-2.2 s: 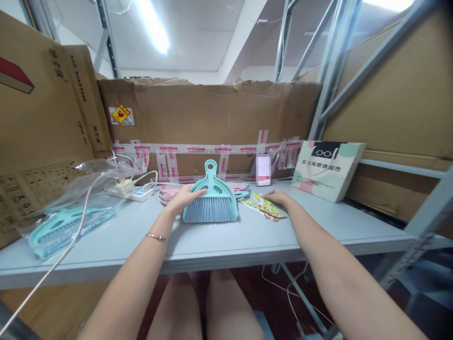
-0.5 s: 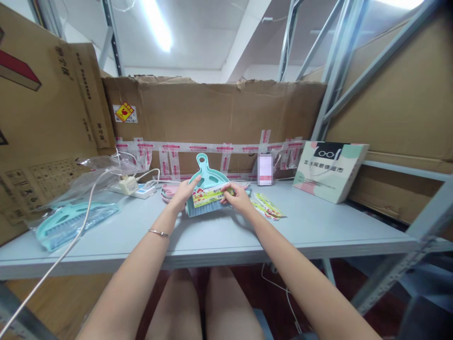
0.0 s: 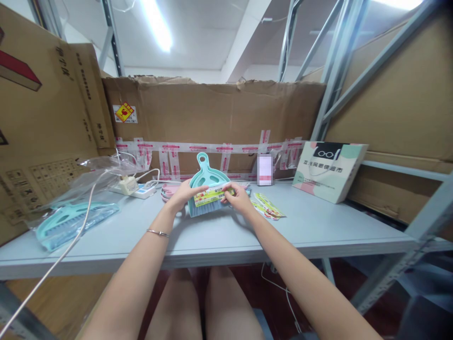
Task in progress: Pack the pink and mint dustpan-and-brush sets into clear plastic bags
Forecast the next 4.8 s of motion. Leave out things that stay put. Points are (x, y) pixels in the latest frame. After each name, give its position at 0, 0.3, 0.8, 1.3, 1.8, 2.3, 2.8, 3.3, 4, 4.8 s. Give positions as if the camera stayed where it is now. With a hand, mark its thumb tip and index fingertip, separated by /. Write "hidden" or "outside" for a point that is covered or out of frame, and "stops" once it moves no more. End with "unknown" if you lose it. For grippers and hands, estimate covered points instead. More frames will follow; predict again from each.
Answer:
mint dustpan-and-brush set: (208, 187) (208, 187) (208, 185) (207, 180) (217, 184) (219, 182) (233, 178) (227, 182) (220, 191) (220, 184)
yellow-green label card: (210, 195) (211, 196) (213, 191) (212, 185) (221, 187) (225, 184) (239, 180) (236, 181) (225, 190) (226, 189)
clear plastic bag: hidden hidden hidden hidden hidden (87, 179) (181, 205) (188, 191) (196, 176) (204, 172)
left hand: (209, 188)/(206, 184) (207, 194)/(206, 184) (205, 191)/(204, 182) (205, 185)/(201, 178) (194, 174)/(187, 171) (126, 167)/(131, 170) (148, 198)/(163, 188) (178, 187)/(181, 187) (204, 189)/(206, 188) (190, 174)/(199, 179)
right hand: (222, 193)/(223, 191) (224, 192)/(223, 191) (234, 185)/(234, 183) (228, 180)/(231, 182) (221, 187)/(223, 182) (225, 185)/(227, 181) (236, 181)/(237, 180) (234, 184)/(232, 180) (225, 192)/(225, 186) (226, 189)/(228, 182)

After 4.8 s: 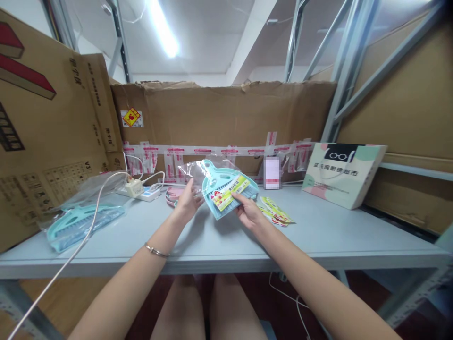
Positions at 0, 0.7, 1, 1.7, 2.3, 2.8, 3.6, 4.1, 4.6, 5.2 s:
mint dustpan-and-brush set: (225, 188) (229, 186) (226, 185) (220, 189) (216, 190) (216, 190) (217, 188) (215, 185) (214, 183) (221, 184)
yellow-green label card: (231, 193) (232, 192) (231, 193) (222, 194) (219, 195) (218, 200) (217, 193) (217, 189) (216, 188) (222, 194)
clear plastic bag: (209, 176) (216, 177) (216, 176) (215, 183) (214, 186) (216, 188) (216, 191) (215, 191) (215, 191) (220, 189)
left hand: (194, 177)/(203, 182) (217, 190)/(220, 191) (221, 198)/(217, 194) (208, 195)/(205, 195) (205, 193)/(203, 194) (204, 193)/(202, 195) (209, 200)/(204, 193) (204, 195)/(203, 195) (197, 193)/(198, 193) (218, 214)/(205, 179)
right hand: (231, 193)/(233, 185) (232, 192)/(235, 187) (230, 194)/(234, 189) (237, 188)/(237, 188) (234, 194)/(236, 193) (230, 198)/(236, 191) (234, 200)/(233, 191) (230, 196)/(235, 199) (242, 193)/(246, 177) (240, 193)/(241, 196)

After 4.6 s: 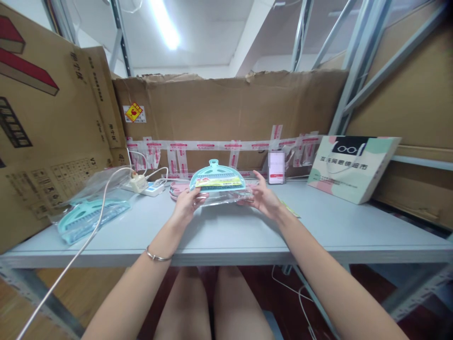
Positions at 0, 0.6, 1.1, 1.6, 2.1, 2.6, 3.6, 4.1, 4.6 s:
mint dustpan-and-brush set: (217, 178) (225, 179) (221, 176) (224, 180) (303, 175) (320, 199) stops
yellow-green label card: (219, 182) (226, 188) (224, 194) (225, 200) (312, 189) (330, 208) stops
clear plastic bag: (219, 185) (223, 184) (221, 179) (224, 183) (305, 177) (324, 203) (329, 208) stops
pink dustpan: (178, 188) (178, 188) (178, 188) (178, 188) (178, 188) (188, 190) (171, 198) (212, 191) (214, 195)
left hand: (201, 188)/(201, 188) (222, 208)/(208, 174) (208, 195)/(198, 180) (211, 201)/(211, 195) (210, 186)/(208, 190) (188, 191)/(188, 188) (161, 143)/(170, 151) (208, 177)/(210, 172) (207, 189)/(213, 182)
right hand: (246, 188)/(250, 172) (244, 187)/(245, 191) (242, 195)/(251, 170) (241, 191)/(240, 185) (325, 179)/(337, 182) (341, 194)/(356, 200) (224, 169)/(224, 164) (224, 179)/(226, 180) unknown

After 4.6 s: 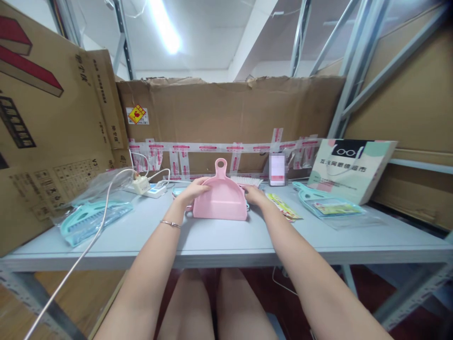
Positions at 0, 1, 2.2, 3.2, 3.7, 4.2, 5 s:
pink dustpan: (220, 196) (217, 194) (224, 199) (220, 200) (219, 198) (218, 195) (213, 186)
pink brush with white bristles: hidden (257, 170) (223, 196) (219, 198) (219, 196) (217, 193) (213, 184)
yellow-green label card: hidden hidden hidden hidden hidden (280, 206) (251, 173)
left hand: (211, 190)/(217, 184) (207, 184)/(213, 179) (223, 186)/(220, 185) (217, 187)/(210, 187) (217, 187)/(212, 185) (214, 184)/(210, 182) (206, 175)/(206, 177)

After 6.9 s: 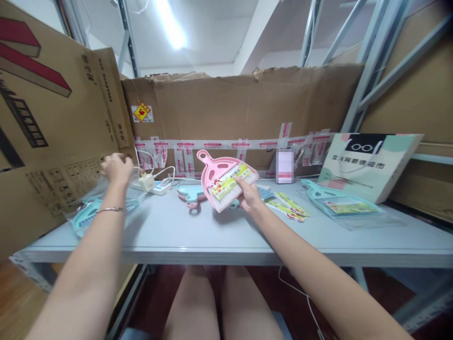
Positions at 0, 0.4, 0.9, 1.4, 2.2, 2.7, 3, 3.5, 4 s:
pink dustpan: (225, 179) (231, 176) (245, 170) (254, 193) (232, 206) (226, 202) (227, 199) (214, 199) (215, 201)
pink brush with white bristles: (224, 178) (231, 174) (245, 168) (253, 191) (231, 203) (225, 198) (227, 196) (214, 195) (215, 197)
yellow-green label card: (231, 182) (237, 178) (251, 174) (263, 193) (236, 208) (232, 204) (232, 204) (219, 202) (218, 205)
clear plastic bag: (103, 181) (144, 148) (200, 203) (202, 196) (222, 179) (218, 183) (221, 188) (212, 192) (214, 197)
left hand: (133, 159)/(129, 157) (141, 163)/(144, 164) (175, 188)/(185, 183) (197, 193)/(199, 196) (217, 197)/(223, 200) (201, 183)/(213, 186) (214, 197)/(218, 193) (207, 206)/(206, 194) (208, 208)/(208, 199)
right hand: (233, 177)/(236, 174) (239, 174)/(243, 171) (253, 171)/(258, 167) (264, 190)/(265, 183) (241, 202)/(245, 195) (237, 203)/(240, 198) (238, 203)/(241, 198) (246, 199)/(250, 206) (231, 195)/(231, 196)

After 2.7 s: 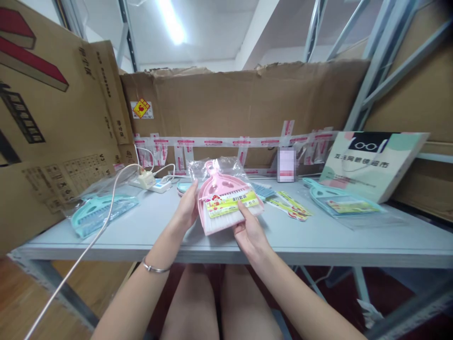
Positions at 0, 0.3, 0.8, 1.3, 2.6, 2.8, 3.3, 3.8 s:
pink dustpan: (226, 200) (227, 197) (214, 197) (215, 199) (215, 197) (213, 198) (216, 199) (217, 198)
pink brush with white bristles: (225, 196) (226, 194) (213, 193) (214, 195) (214, 194) (212, 195) (216, 196) (217, 195)
yellow-green label card: (231, 202) (232, 203) (219, 200) (218, 203) (217, 203) (215, 202) (218, 198) (216, 202)
clear plastic bag: (218, 181) (221, 186) (212, 190) (213, 195) (215, 200) (214, 201) (217, 204) (217, 205)
left hand: (200, 180)/(212, 184) (214, 195)/(217, 191) (206, 204)/(206, 192) (207, 206)/(207, 197) (208, 210)/(208, 197) (206, 209)/(206, 198) (209, 212)/(207, 196) (204, 204)/(200, 195)
right hand: (237, 201)/(240, 196) (238, 201)/(241, 196) (247, 197)/(251, 204) (231, 193)/(231, 194) (237, 205)/(234, 204) (238, 204)/(233, 202) (235, 202)/(236, 203) (245, 216)/(242, 187)

